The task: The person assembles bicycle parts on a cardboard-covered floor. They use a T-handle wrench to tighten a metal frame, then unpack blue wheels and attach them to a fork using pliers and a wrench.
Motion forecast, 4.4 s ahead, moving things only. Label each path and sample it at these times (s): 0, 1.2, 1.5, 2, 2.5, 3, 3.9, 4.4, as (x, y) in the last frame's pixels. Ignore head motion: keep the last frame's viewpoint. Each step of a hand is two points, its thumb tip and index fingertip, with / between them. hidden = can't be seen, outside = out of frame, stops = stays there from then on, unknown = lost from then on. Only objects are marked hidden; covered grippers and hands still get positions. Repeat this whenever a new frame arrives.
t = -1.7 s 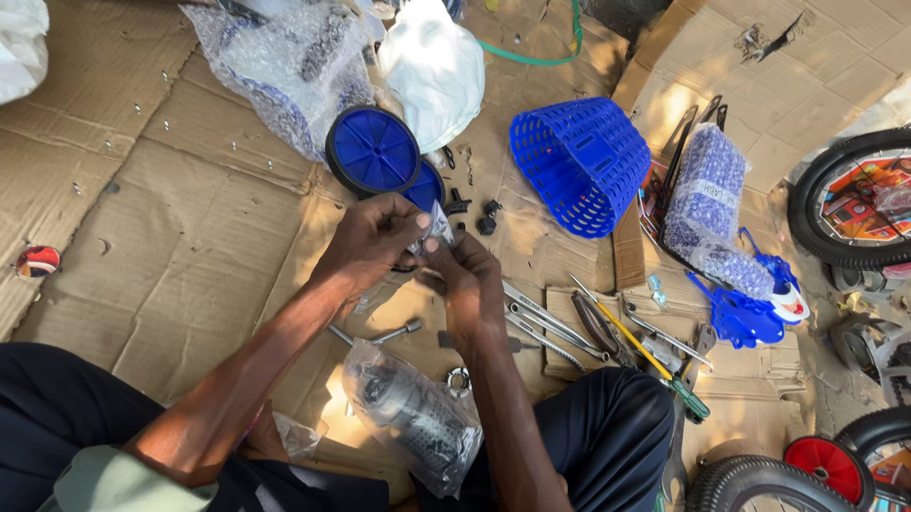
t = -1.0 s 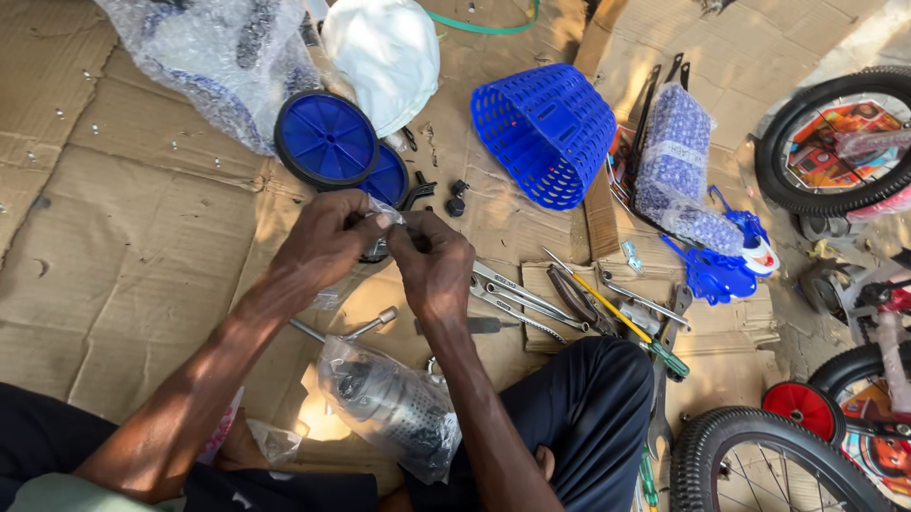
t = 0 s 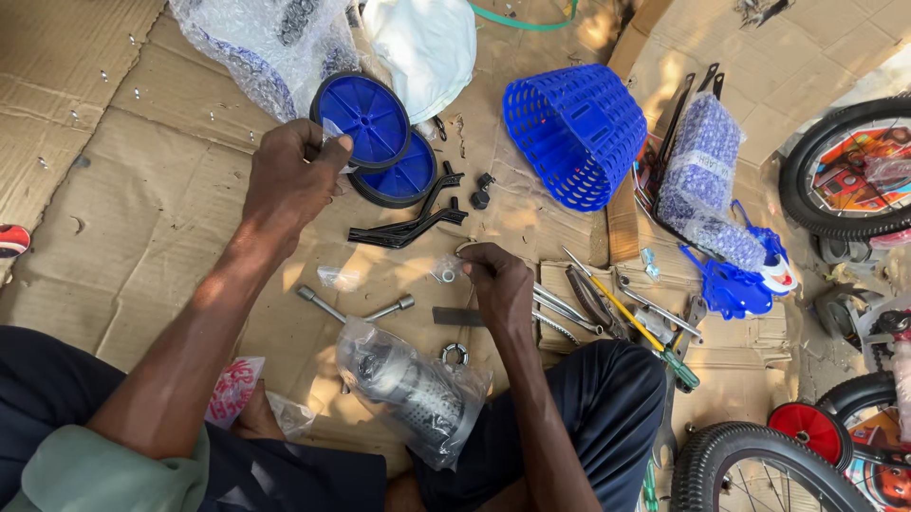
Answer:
blue training wheel with black tyre: (362, 121) (400, 117) (542, 203) (479, 265) (547, 243) (605, 224) (473, 224) (439, 219)
black metal wheel bracket: (408, 218) (408, 218) (408, 218) (408, 218) (457, 186) (376, 197) (430, 219) (386, 227)
small clear plastic packet: (336, 135) (258, 139) stops
left hand: (351, 140)/(341, 161) (350, 157)/(341, 159) (421, 187)/(416, 173) (473, 362)/(475, 193) (440, 231)/(442, 218) (377, 125)/(401, 162) (421, 244)/(436, 208) (395, 240)/(424, 221)
right hand: (466, 264)/(467, 252) (439, 141)/(434, 147) (499, 233)/(477, 220) (513, 269)/(458, 256) (502, 294)/(543, 216) (665, 236)/(580, 195) (451, 275)/(516, 168) (437, 291)/(455, 160)

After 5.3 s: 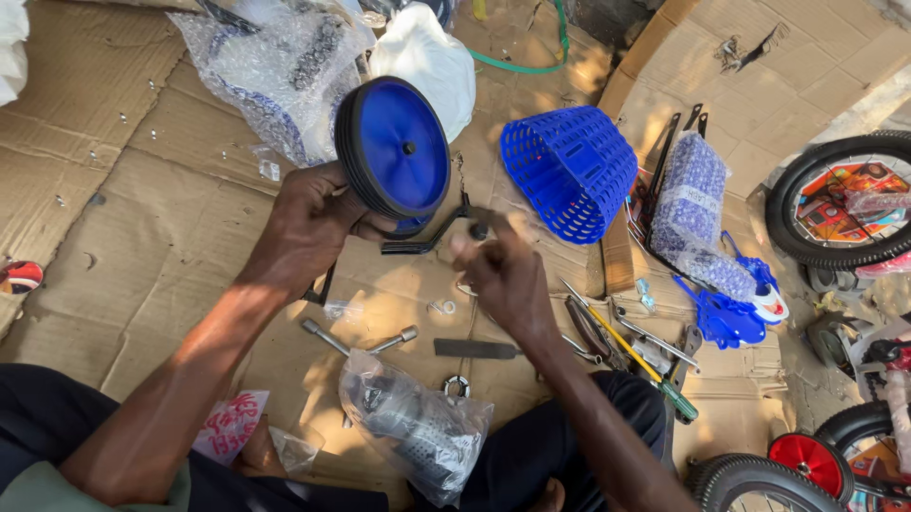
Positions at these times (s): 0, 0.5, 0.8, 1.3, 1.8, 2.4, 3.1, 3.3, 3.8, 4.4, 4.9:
blue training wheel with black tyre: (396, 148) (416, 177) (417, 184) (425, 215) (419, 228) (396, 229) (395, 227) (399, 231) (402, 230) (408, 213) (372, 163)
black metal wheel bracket: (326, 276) (338, 292) (342, 295) (335, 309) (308, 315) (316, 300) (324, 284) (326, 283) (327, 278) hidden hidden
small silver nut: (448, 307) (448, 307) (448, 307) (448, 307) (448, 307) (448, 307) (434, 229) (410, 225) (409, 225) (414, 211) (378, 164)
left hand: (377, 194)/(395, 193) (412, 241)/(412, 201) (424, 229)/(428, 222) (431, 246)/(429, 242) (413, 254)/(418, 247) (396, 238)/(390, 210) (397, 205)/(407, 236) (399, 207)/(401, 241) (393, 208)/(399, 230) (399, 220)/(394, 179) (374, 178)/(354, 138)
right hand: (465, 244)/(472, 222) (452, 308)/(455, 303) (451, 305)/(452, 299) (454, 209)/(455, 196) (445, 229)/(446, 217) (437, 308)/(438, 305) (446, 232)/(444, 220) (420, 225)/(415, 212) (417, 239)/(407, 214) (433, 231)/(438, 212) (517, 311)/(528, 291)

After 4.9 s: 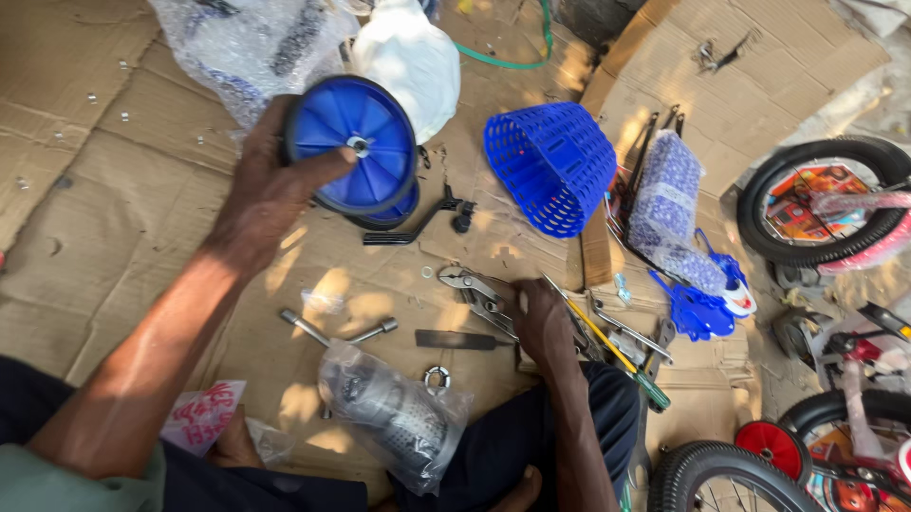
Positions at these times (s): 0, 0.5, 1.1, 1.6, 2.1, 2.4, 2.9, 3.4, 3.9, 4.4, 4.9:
blue training wheel with black tyre: (352, 145) (339, 131) (363, 141) (334, 133) (351, 145) (354, 154) (356, 161) (359, 163) (362, 168) (369, 164) (303, 116)
black metal wheel bracket: hidden hidden (212, 192) (164, 154) (172, 124) (175, 126) (179, 130) (179, 128) (184, 127) (221, 155) (274, 223)
rusty brown pliers: (587, 331) (587, 331) (551, 334) (496, 245) (400, 249) (401, 250) (398, 254) (400, 253) (400, 256) (394, 259) (368, 329)
silver groove-joint pliers: (484, 296) (492, 308) (488, 370) stops
small silver nut: (357, 146) (343, 133) (369, 151) (340, 149) (355, 166) (356, 171) (358, 178) (360, 179) (364, 184) (375, 177) (312, 120)
yellow screwdriver with green handle: (612, 346) (612, 346) (613, 344) (613, 325) stops
left hand: (353, 160)/(332, 119) (349, 154)/(331, 114) (357, 169)/(351, 144) (333, 170)/(321, 146) (346, 187)/(345, 133) (347, 188)/(347, 134) (344, 193)/(346, 162) (350, 195)/(351, 159) (353, 198)/(353, 153) (366, 196)/(355, 141) (304, 132)/(310, 105)
right hand: (497, 300)/(509, 280) (482, 320)/(499, 298) (560, 316)/(553, 312) (460, 310)/(456, 293) (395, 303)/(392, 280) (396, 294)/(395, 276) (393, 296)/(395, 272) (394, 295)/(395, 289) (403, 291)/(398, 312) (428, 309)/(422, 325) (397, 343)/(401, 327)

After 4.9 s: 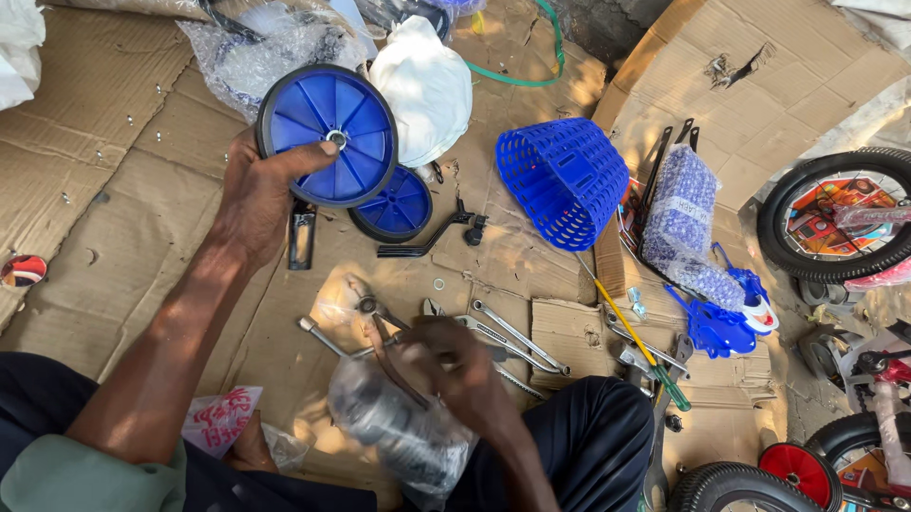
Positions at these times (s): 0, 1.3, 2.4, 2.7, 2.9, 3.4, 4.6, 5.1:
blue training wheel with black tyre: (329, 137) (365, 165) (352, 176) (356, 179) (362, 180) (365, 187) (331, 131) (345, 149)
black metal wheel bracket: (302, 235) hidden hidden (199, 203) (203, 196) (204, 195) hidden hidden
rusty brown pliers: (387, 334) (333, 288) stops
silver groove-joint pliers: (485, 338) (398, 281) (374, 285) (412, 301) (395, 298) (390, 291) (382, 294) (349, 277)
small silver nut: (336, 139) (371, 178) (353, 184) (356, 185) (362, 188) (365, 199) (336, 143) (349, 163)
left hand: (330, 151)/(335, 126) (331, 149)/(368, 157) (336, 115)/(356, 164) (330, 97)/(306, 182) (335, 102)/(302, 183) (355, 126)/(329, 205) (248, 56)/(333, 101) (266, 91)/(351, 114)
right hand: (415, 349)/(419, 334) (400, 272)/(343, 261) (395, 305)/(407, 308) (413, 306)/(380, 305) (407, 292)/(356, 298) (412, 275)/(347, 286) (380, 314)/(371, 297) (385, 263)/(333, 255)

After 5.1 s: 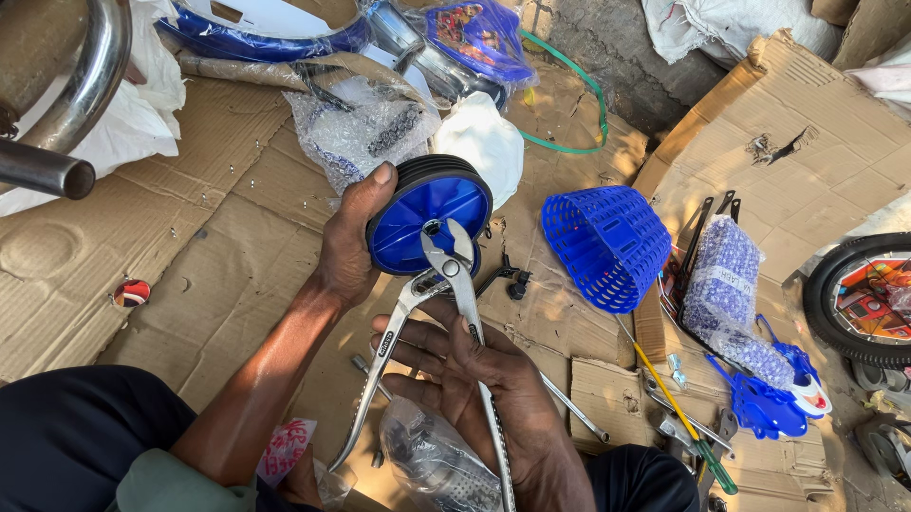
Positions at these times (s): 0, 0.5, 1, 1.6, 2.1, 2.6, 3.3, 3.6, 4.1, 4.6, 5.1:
blue training wheel with black tyre: (430, 216) (431, 223) (439, 222) (367, 177) (428, 228) (443, 237) (448, 235) stops
black metal wheel bracket: hidden hidden hidden (360, 270) (380, 294) (400, 298) (398, 287) (399, 296) (398, 292) (395, 294) hidden
silver groove-joint pliers: (434, 327) (438, 331) (448, 331) (489, 390) (467, 403) stops
black plastic hub cap: (517, 290) (517, 290) (517, 290) (517, 290) (523, 283) (483, 246) (465, 243) stops
small silver nut: (431, 228) (434, 234) (441, 234) (373, 179) (430, 231) (445, 241) stops
left hand: (379, 170)/(435, 186) (389, 177)/(439, 195) (399, 181)/(448, 202) (295, 116)/(347, 112) (390, 156)/(406, 161) (400, 173)/(444, 188) (410, 180)/(451, 210) (393, 174)/(412, 172) (390, 178)/(403, 172) (392, 178)/(424, 176) (403, 180)/(425, 188)
right hand: (462, 317)/(411, 305) (452, 325)/(415, 307) (439, 328)/(405, 327) (489, 419)/(488, 367) (509, 283)/(525, 276) (474, 267)/(488, 238) (462, 266)/(475, 239) stops

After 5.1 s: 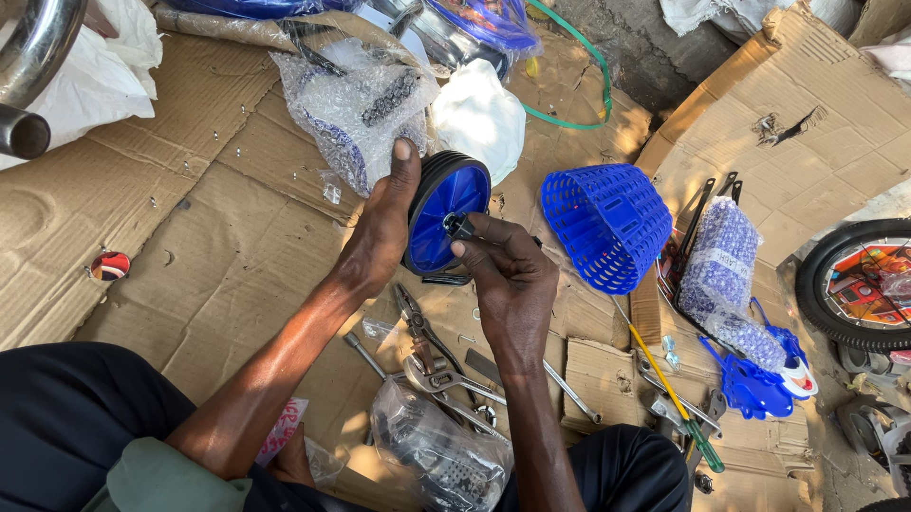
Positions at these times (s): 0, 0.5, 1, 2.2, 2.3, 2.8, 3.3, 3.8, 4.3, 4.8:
blue training wheel with black tyre: (447, 213) (449, 220) (452, 205) (492, 233) (494, 231) (489, 232) (476, 226) (470, 211) (481, 228) (491, 246)
black plastic hub cap: (460, 226) (454, 231) hidden (496, 256) (497, 254) (491, 257) (479, 249) (480, 226) (486, 247) hidden
left hand: (397, 154)/(420, 164) (415, 160)/(450, 208) (478, 231)/(472, 201) (516, 296)/(488, 212) (515, 292)/(483, 220) (509, 289)/(469, 206) (477, 287)/(487, 174) (478, 245)/(464, 181) (474, 263)/(475, 209) (477, 273)/(490, 218)
right hand: (456, 250)/(470, 222) (453, 249)/(462, 226) (466, 249)/(467, 229) (493, 274)/(542, 194) (492, 278)/(543, 194) (487, 270)/(528, 208) (481, 260)/(506, 216) (494, 238)/(470, 218) (508, 241)/(483, 219) (520, 247)/(509, 231)

